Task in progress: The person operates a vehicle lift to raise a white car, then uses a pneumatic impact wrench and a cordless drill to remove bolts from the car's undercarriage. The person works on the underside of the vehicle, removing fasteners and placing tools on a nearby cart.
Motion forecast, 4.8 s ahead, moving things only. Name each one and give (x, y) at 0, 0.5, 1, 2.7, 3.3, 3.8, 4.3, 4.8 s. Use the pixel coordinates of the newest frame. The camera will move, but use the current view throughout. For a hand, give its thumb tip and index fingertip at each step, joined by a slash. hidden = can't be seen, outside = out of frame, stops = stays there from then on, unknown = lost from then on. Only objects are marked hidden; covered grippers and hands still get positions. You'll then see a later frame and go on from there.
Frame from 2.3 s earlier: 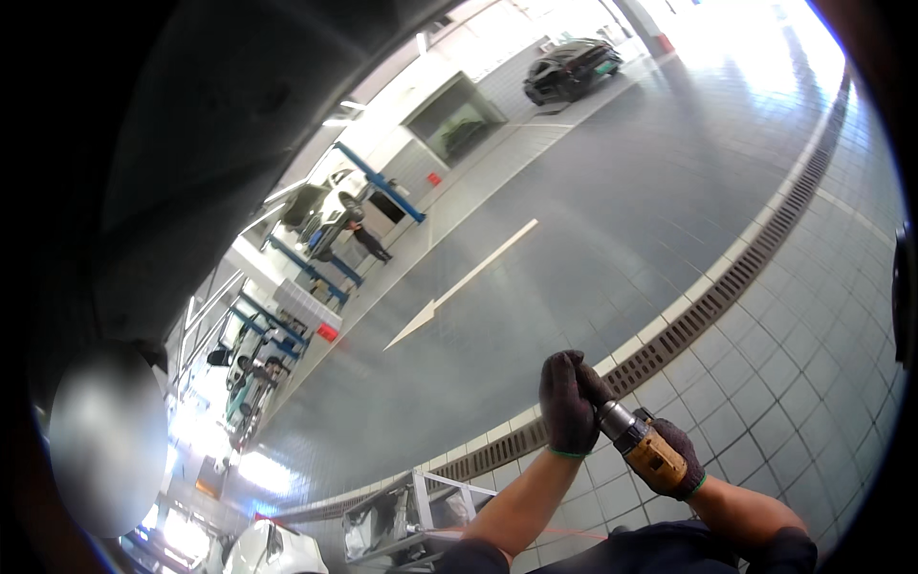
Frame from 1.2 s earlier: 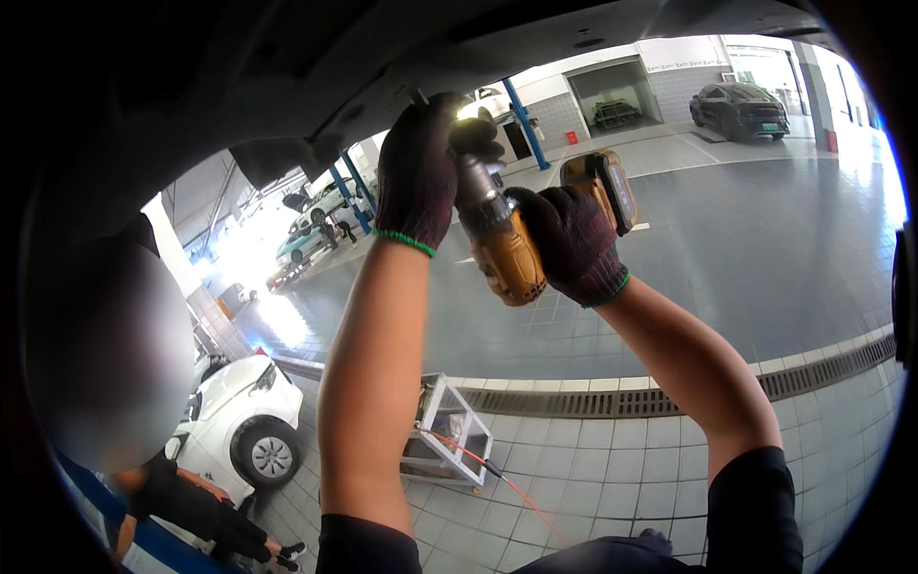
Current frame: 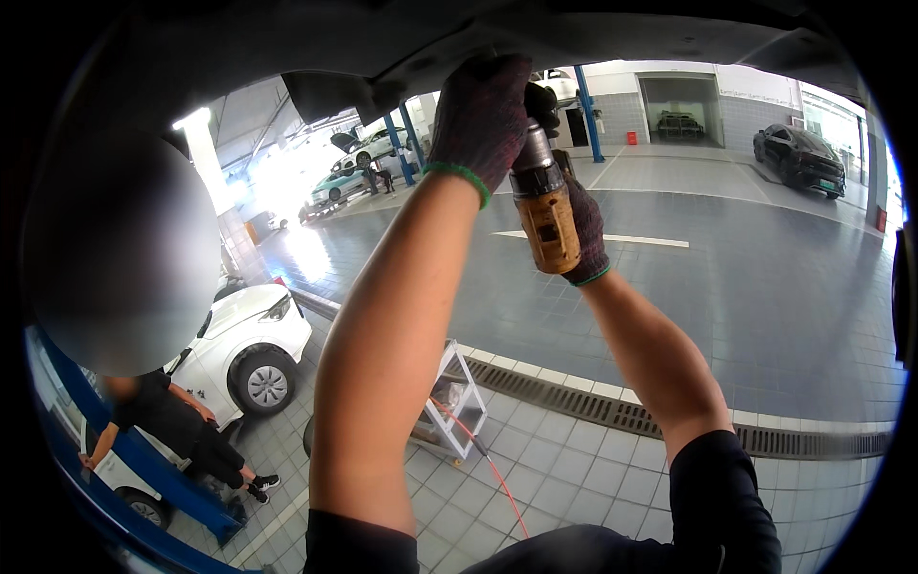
yellow cordless drill with socket: (545, 212) (539, 213) (535, 217) (541, 214) (565, 211) (562, 217) (566, 220) (669, 344)
left hand: (529, 63)/(533, 70) (522, 60)/(530, 68) (514, 56)/(524, 67) (517, 52)/(532, 66) (542, 57)/(549, 69) (542, 61)/(544, 67) (524, 47)/(532, 52) (558, 185)/(564, 175)
right hand: (524, 208)/(529, 180) (526, 201)/(524, 180) (525, 203)/(520, 184) (542, 197)/(532, 181) (504, 220)/(521, 185) (501, 222)/(508, 194) (544, 201)/(553, 173) (673, 329)/(663, 316)

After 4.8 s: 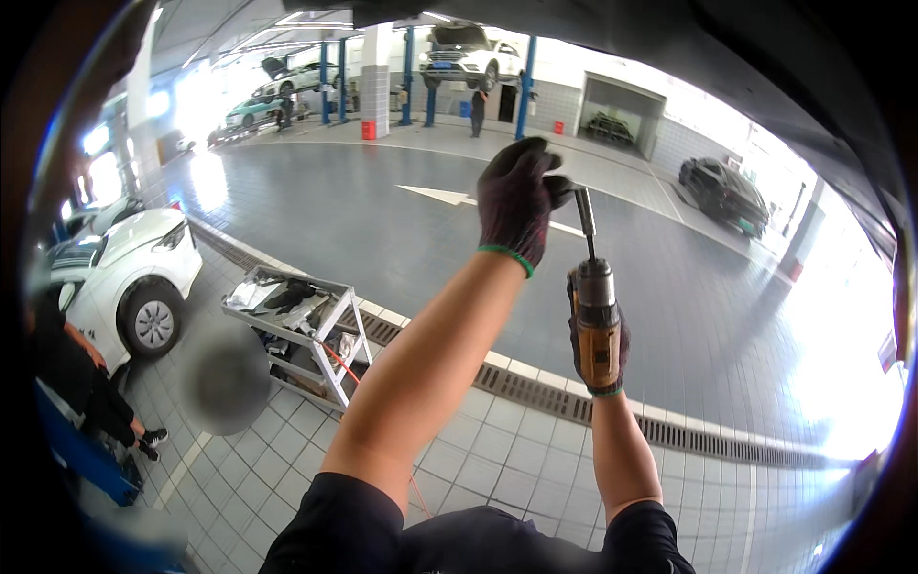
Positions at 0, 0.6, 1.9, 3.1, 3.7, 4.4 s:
yellow cordless drill with socket: (597, 324) (759, 374) (840, 352) (820, 373) (720, 482) outside
left hand: (545, 153)/(548, 145) (816, 302)/(830, 302) (883, 285)/(883, 283) (865, 281)/(862, 281) (658, 378)/(663, 368) outside/(771, 565)
right hand: (604, 311)/(595, 297) (734, 348)/(737, 338) (793, 323)/(797, 310) (814, 361)/(808, 349) (709, 478)/(721, 468) outside

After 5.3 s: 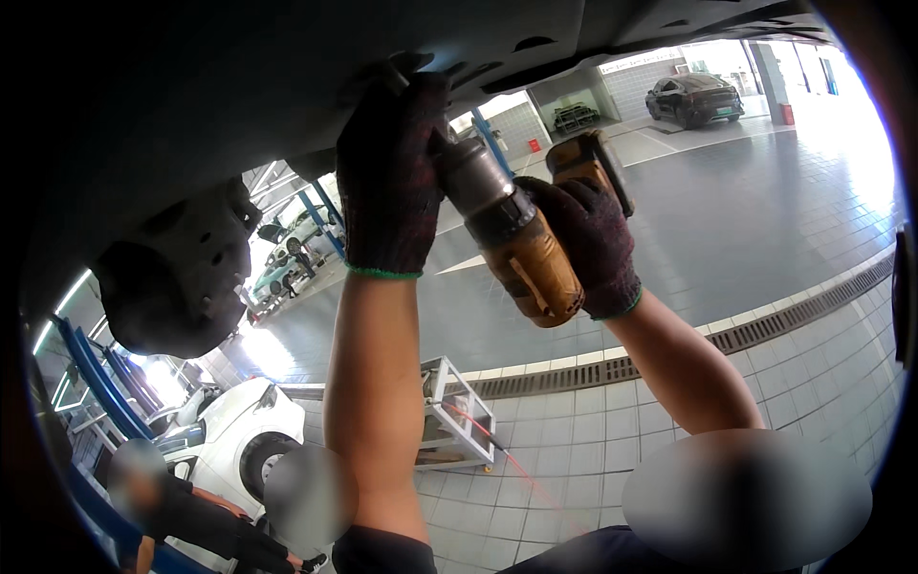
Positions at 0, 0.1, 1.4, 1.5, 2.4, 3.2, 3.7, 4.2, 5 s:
yellow cordless drill with socket: (519, 244) (514, 246) (497, 246) (491, 250) (498, 266) (557, 268) (559, 198) (546, 190) (542, 198)
left hand: (431, 84)/(430, 79) (433, 84)/(428, 76) (416, 90)/(413, 75) (415, 78)/(409, 72) (416, 107)/(423, 80) (398, 133)/(419, 139) (490, 102)/(492, 110) (508, 84)/(495, 89) (510, 76)/(494, 85)
right hand: (514, 239)/(515, 183) (515, 234)/(516, 182) (438, 269)/(442, 239) (441, 271)/(445, 240) (447, 278)/(446, 248) (535, 277)/(535, 240) (552, 201)/(551, 173) (511, 215)/(510, 180) (483, 230)/(483, 212)

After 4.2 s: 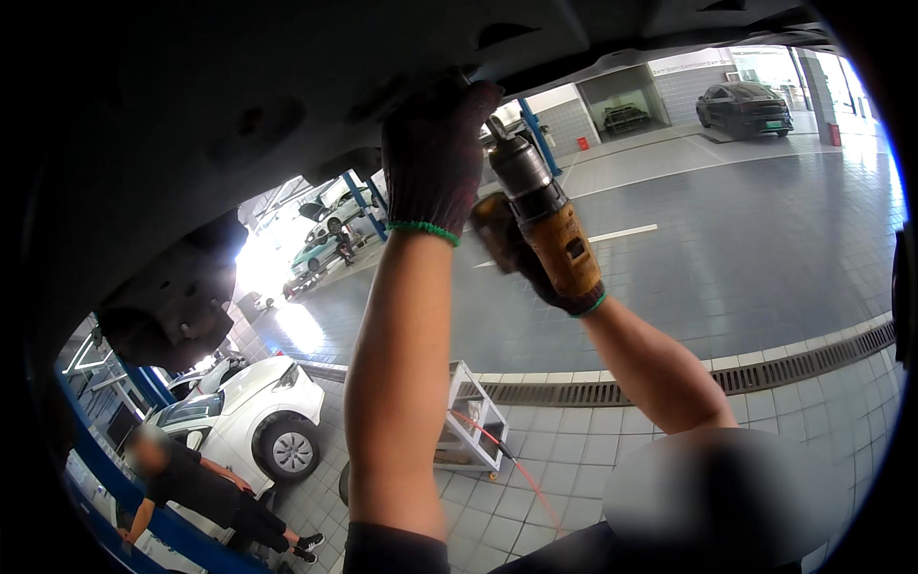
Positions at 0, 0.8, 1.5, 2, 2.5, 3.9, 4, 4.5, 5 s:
yellow cordless drill with socket: (549, 230) (538, 244) (539, 235) (548, 235) (536, 240) (534, 240) (542, 247) (540, 239) (536, 238)
left hand: (491, 90)/(481, 95) (495, 77)/(481, 90) (487, 74)/(478, 86) stops
right hand: (509, 253)/(513, 208) (466, 276)/(469, 254) (478, 276)/(478, 241) (483, 278)/(483, 246) (473, 280)/(469, 252) (477, 274)/(470, 252) (481, 271)/(474, 245) (508, 264)/(472, 245) (496, 272)/(470, 238)

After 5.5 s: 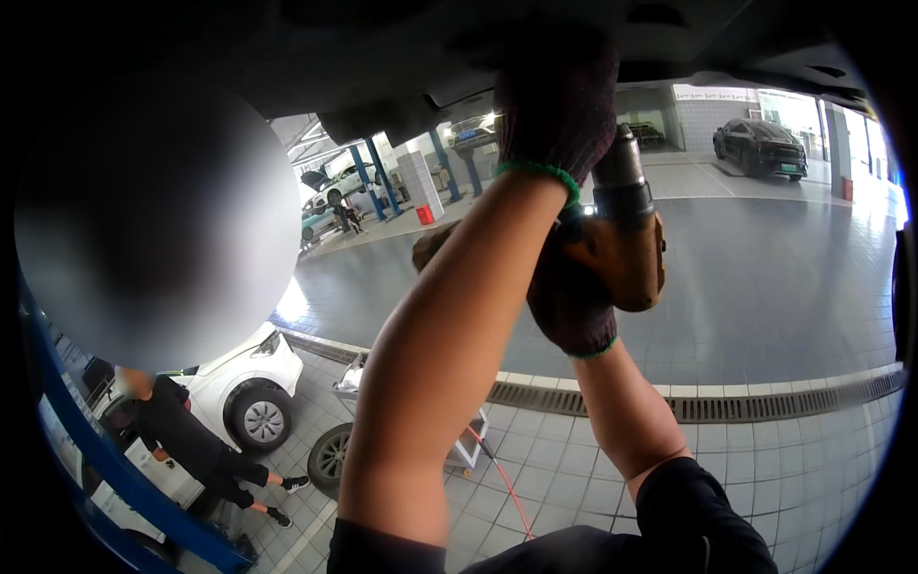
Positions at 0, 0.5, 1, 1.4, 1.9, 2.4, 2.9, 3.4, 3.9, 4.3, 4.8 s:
yellow cordless drill with socket: (625, 243) (627, 239) (646, 357) (632, 504) (591, 529) (484, 491) (422, 432) (407, 413) (401, 377) (381, 357) (372, 384)
left hand: (605, 56)/(595, 61) (613, 54)/(600, 48) (629, 297)/(618, 309) outside outside (327, 496)/(333, 489) (338, 510)/(340, 512) (347, 399)/(348, 402) (343, 422)/(345, 429) (329, 482)/(333, 487) (308, 388)/(314, 391)
right hand: (554, 254)/(550, 239) (559, 260)/(563, 243) (651, 371)/(630, 355) (635, 516)/(636, 505) (597, 543)/(597, 532) (498, 509)/(496, 501) (433, 449)/(435, 440) (409, 427)/(413, 421) (403, 390)/(405, 388) (384, 372)/(388, 370) (377, 399)/(379, 400)

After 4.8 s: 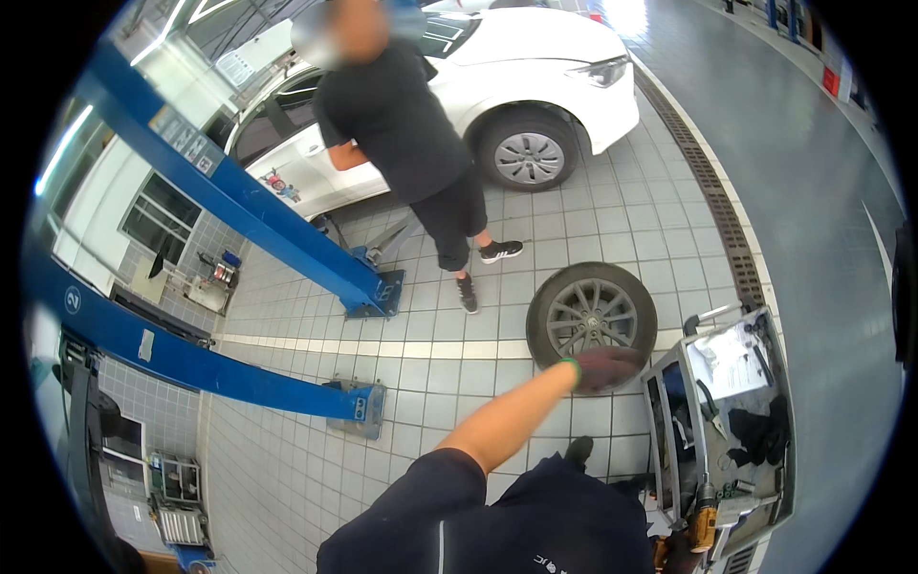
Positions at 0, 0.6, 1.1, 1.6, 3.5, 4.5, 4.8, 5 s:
yellow cordless drill with socket: (701, 524) (716, 530) (760, 444) (760, 452) (760, 452) hidden hidden hidden
left hand: (630, 375)/(635, 367) (518, 444)/(514, 438) (517, 453)/(511, 450) (507, 481)/(504, 470) (402, 371)/(404, 370) (255, 299)/(256, 297) (217, 273)/(219, 273) (224, 278)/(222, 273)
right hand: (679, 523)/(679, 522) (697, 533)/(711, 513) (754, 459)/(771, 431) (703, 470)/(705, 470) (380, 416)/(374, 390) (247, 294)/(236, 292) (225, 266)/(219, 275) (220, 274)/(214, 278)

